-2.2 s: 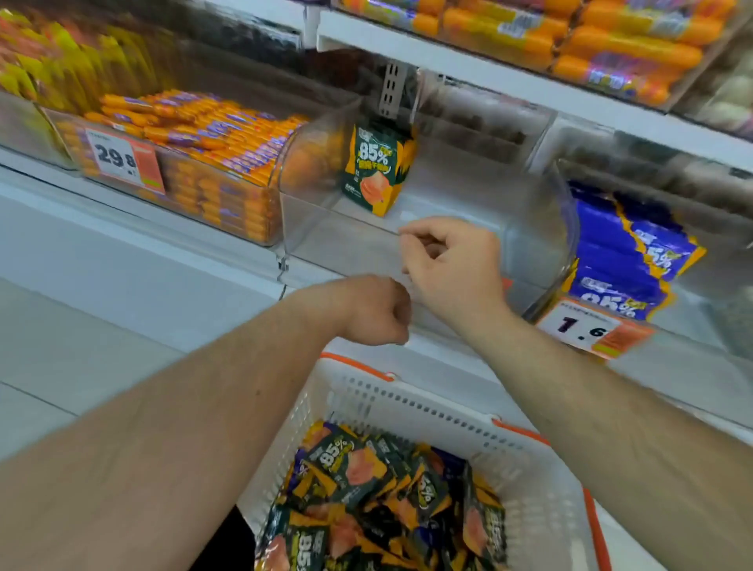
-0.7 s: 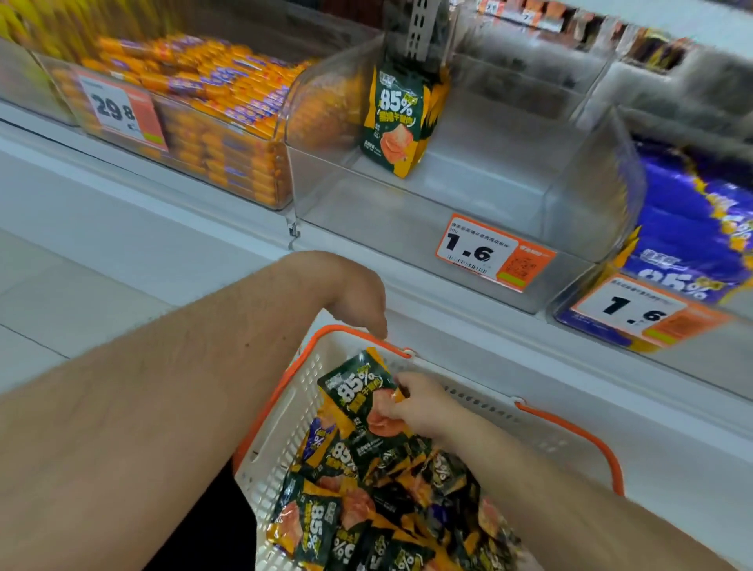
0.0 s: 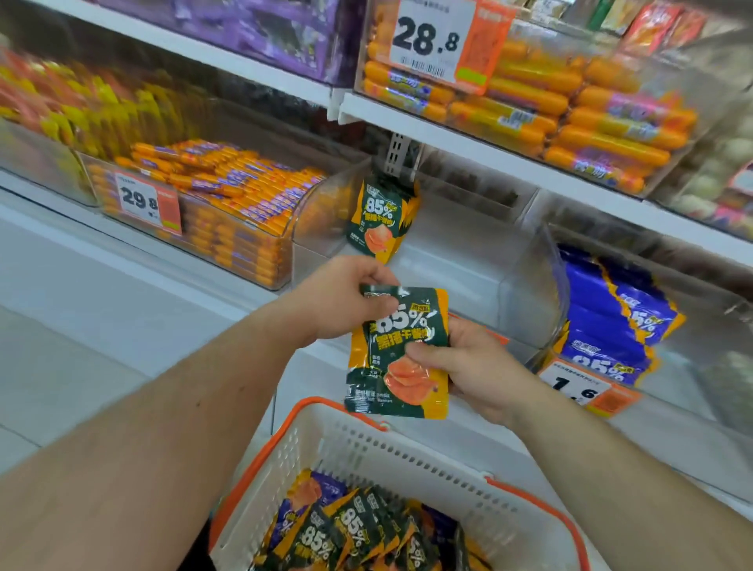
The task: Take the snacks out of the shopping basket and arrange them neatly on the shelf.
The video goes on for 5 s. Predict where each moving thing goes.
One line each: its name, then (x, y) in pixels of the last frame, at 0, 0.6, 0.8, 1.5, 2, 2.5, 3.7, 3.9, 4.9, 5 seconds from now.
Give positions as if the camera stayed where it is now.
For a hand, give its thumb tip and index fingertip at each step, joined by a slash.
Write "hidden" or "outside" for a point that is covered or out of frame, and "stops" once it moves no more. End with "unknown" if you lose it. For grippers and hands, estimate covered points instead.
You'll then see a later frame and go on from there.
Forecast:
green and yellow snack packet: (400, 351) (399, 228) (380, 225) (380, 224) (372, 220) stops
green and yellow snack packet: hidden hidden hidden (354, 522) (354, 522) (354, 522) (366, 462) (386, 433) (400, 228) (387, 230)
left hand: (397, 302)/(397, 293) (360, 259)/(314, 212) (358, 258)/(321, 216) (373, 261)/(350, 218) (390, 320)/(387, 318) (389, 440)/(373, 427) (383, 408)/(368, 394) (390, 397)/(383, 369) (363, 256)/(309, 211) (366, 259)/(311, 212)
right hand: (404, 351)/(394, 338) (401, 230)/(413, 235) (381, 228)/(398, 237) (394, 234)/(410, 244) (411, 231)/(412, 249) (404, 424)/(403, 445) (381, 434)/(388, 452) (408, 389)/(411, 404) (411, 221)/(418, 223) (395, 225)/(405, 228)

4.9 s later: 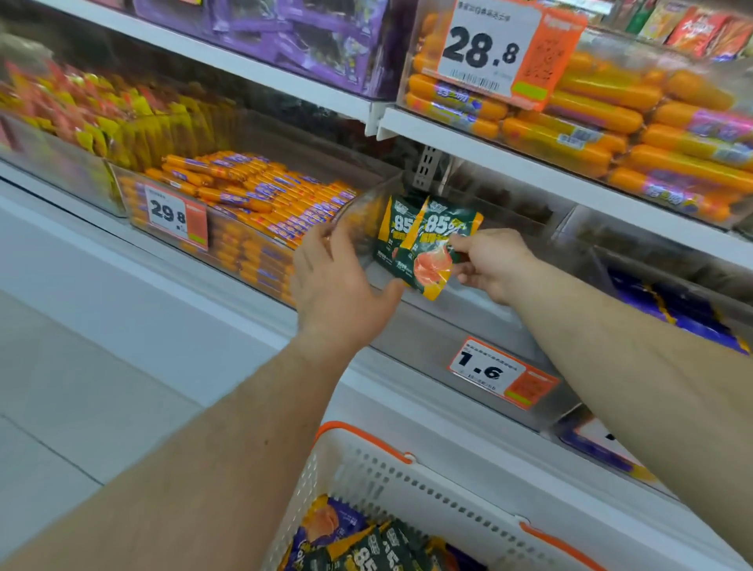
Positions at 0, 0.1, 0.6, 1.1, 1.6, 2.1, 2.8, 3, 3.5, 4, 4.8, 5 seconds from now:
green and yellow snack packet: (435, 247) (420, 248) (405, 241) (405, 242) (409, 241) (409, 241) (409, 241) (409, 241) (409, 241) (409, 241) hidden hidden
green and yellow snack packet: (365, 554) (365, 554) (365, 554) (365, 554) (365, 554) (365, 554) (355, 569) (374, 552) (433, 471) (449, 367) (403, 242) (402, 242)
left hand: (397, 279)/(342, 229) (400, 282)/(344, 230) (399, 280)/(357, 238) (399, 280)/(361, 238) (442, 391)/(436, 390) (408, 481)/(396, 456) (423, 457)/(408, 438) (420, 452)/(398, 436) (438, 424)/(432, 418) (434, 291)/(437, 304) (402, 285)/(352, 237) (400, 284)/(355, 236)
right hand: (447, 240)/(455, 242) (429, 244)/(439, 247) (419, 236)/(431, 249) (416, 243)/(433, 262) (476, 263)/(476, 297) (413, 501)/(425, 531) outside/(381, 529) (366, 538)/(372, 513) (429, 443)/(443, 412) (464, 353)/(454, 352) (414, 244)/(426, 258) (416, 240)/(425, 257)

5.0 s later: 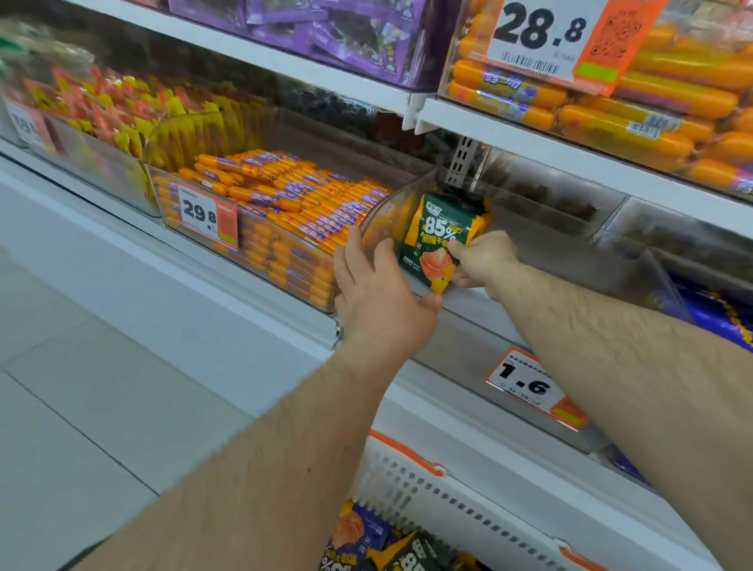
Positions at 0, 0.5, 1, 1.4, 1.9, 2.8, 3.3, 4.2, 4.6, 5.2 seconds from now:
green and yellow snack packet: (409, 557) (409, 557) (409, 557) (409, 557) outside (447, 482) (470, 366) (433, 242) (435, 244) (439, 245)
left hand: (435, 287)/(387, 236) (436, 288)/(389, 238) (498, 312)/(492, 295) (458, 519)/(439, 486) (456, 502)/(442, 472) (477, 437)/(441, 392) (465, 293)/(464, 296) (429, 286)/(361, 227) (430, 286)/(367, 229) (431, 288)/(368, 232)
right hand: (450, 240)/(460, 258) (443, 248)/(463, 266) (498, 233)/(495, 258) (503, 451)/(504, 488) outside/(451, 560) (469, 458)/(476, 444) (499, 365)/(496, 372) (445, 252)/(455, 260) (441, 251)/(456, 267) (446, 253)/(462, 273)

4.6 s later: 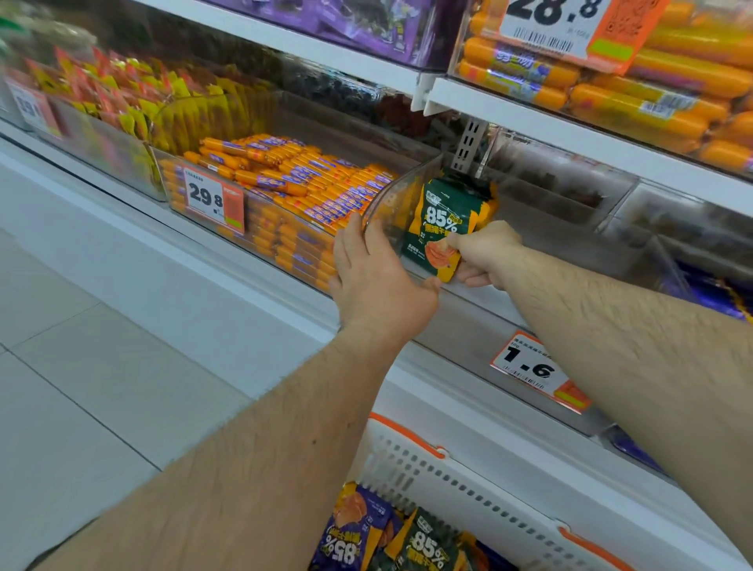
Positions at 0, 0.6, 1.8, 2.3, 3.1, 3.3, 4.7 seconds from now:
green and yellow snack packet: (424, 546) (424, 546) (426, 565) (429, 544) (473, 381) (493, 298) (442, 232)
left hand: (436, 271)/(373, 213) (437, 272)/(375, 216) (445, 475)/(428, 446) (451, 462)/(439, 433) (485, 332)/(485, 332) (422, 225)/(425, 240) (447, 264)/(397, 205)
right hand: (446, 237)/(461, 254) (451, 239)/(467, 259) (453, 540)/(459, 543) (451, 523)/(450, 530) (499, 371)/(501, 382) (525, 288)/(527, 295) (467, 240)/(487, 259)

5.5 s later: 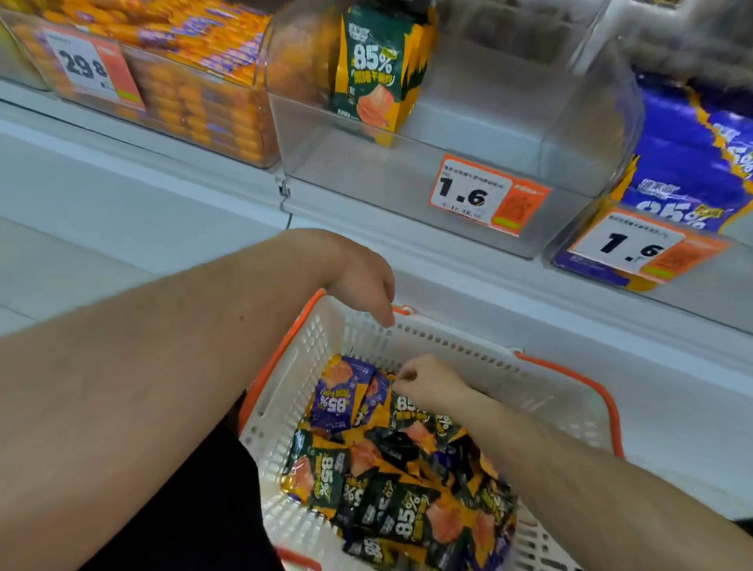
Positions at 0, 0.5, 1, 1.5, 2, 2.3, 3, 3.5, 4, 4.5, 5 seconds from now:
green and yellow snack packet: (366, 464) (363, 463) (397, 388) (381, 255) (388, 201) (413, 80) (360, 79) (363, 83) (368, 85) (366, 79) (366, 79)
left hand: (398, 318)/(390, 297) (411, 317)/(401, 297) (404, 303)/(393, 288) (368, 251)/(355, 242) (402, 181)/(403, 157) (344, 41)/(314, 34) (355, 112)/(253, 60) (355, 108)/(252, 58) (355, 105)/(256, 58) (368, 98)/(334, 78) (380, 320)/(356, 309)
right hand: (397, 382)/(409, 397) (368, 436)/(377, 442) (419, 360)/(423, 370) (428, 282)/(425, 276) (423, 198)/(423, 182) (444, 80)/(449, 93) (381, 71)/(391, 87) (387, 73)/(398, 91) (391, 82)/(407, 96) (409, 85)/(421, 105) (398, 274)/(397, 290)

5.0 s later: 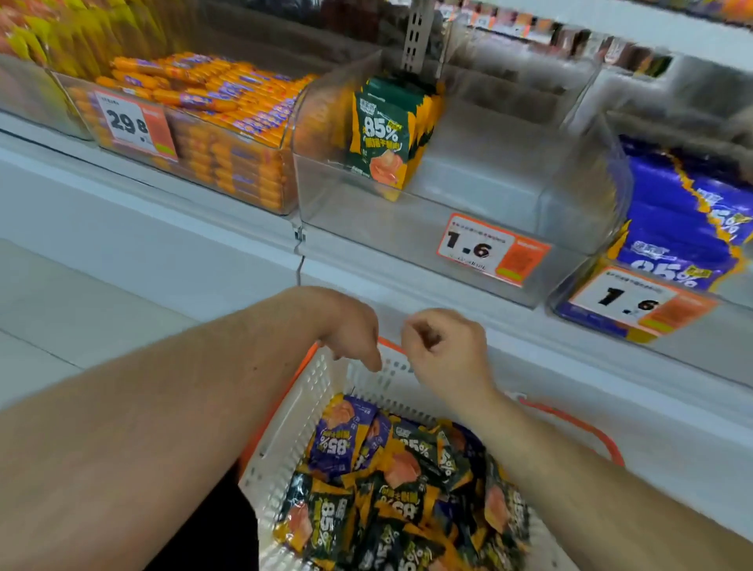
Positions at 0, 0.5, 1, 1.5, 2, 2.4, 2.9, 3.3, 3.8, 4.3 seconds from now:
green and yellow snack packet: (408, 456) (399, 462) (396, 357) (376, 300) (402, 203) (394, 118) (374, 153) (370, 167) (371, 177) (371, 177)
left hand: (387, 365)/(363, 352) (397, 364)/(379, 350) (381, 337)/(349, 317) (391, 270)/(389, 233) (360, 114)/(342, 97) (350, 184)/(286, 144) (374, 183)/(280, 131) (374, 188)/(289, 134) (405, 298)/(402, 279) (406, 366)/(396, 347)
right hand: (406, 320)/(404, 336) (401, 457)/(416, 462) (428, 342)/(414, 338) (433, 304)/(432, 286) (438, 197)/(446, 218) (419, 108)/(438, 143) (390, 146)/(405, 158) (399, 161)/(417, 168) (435, 202)/(424, 208) (403, 453)/(409, 460)

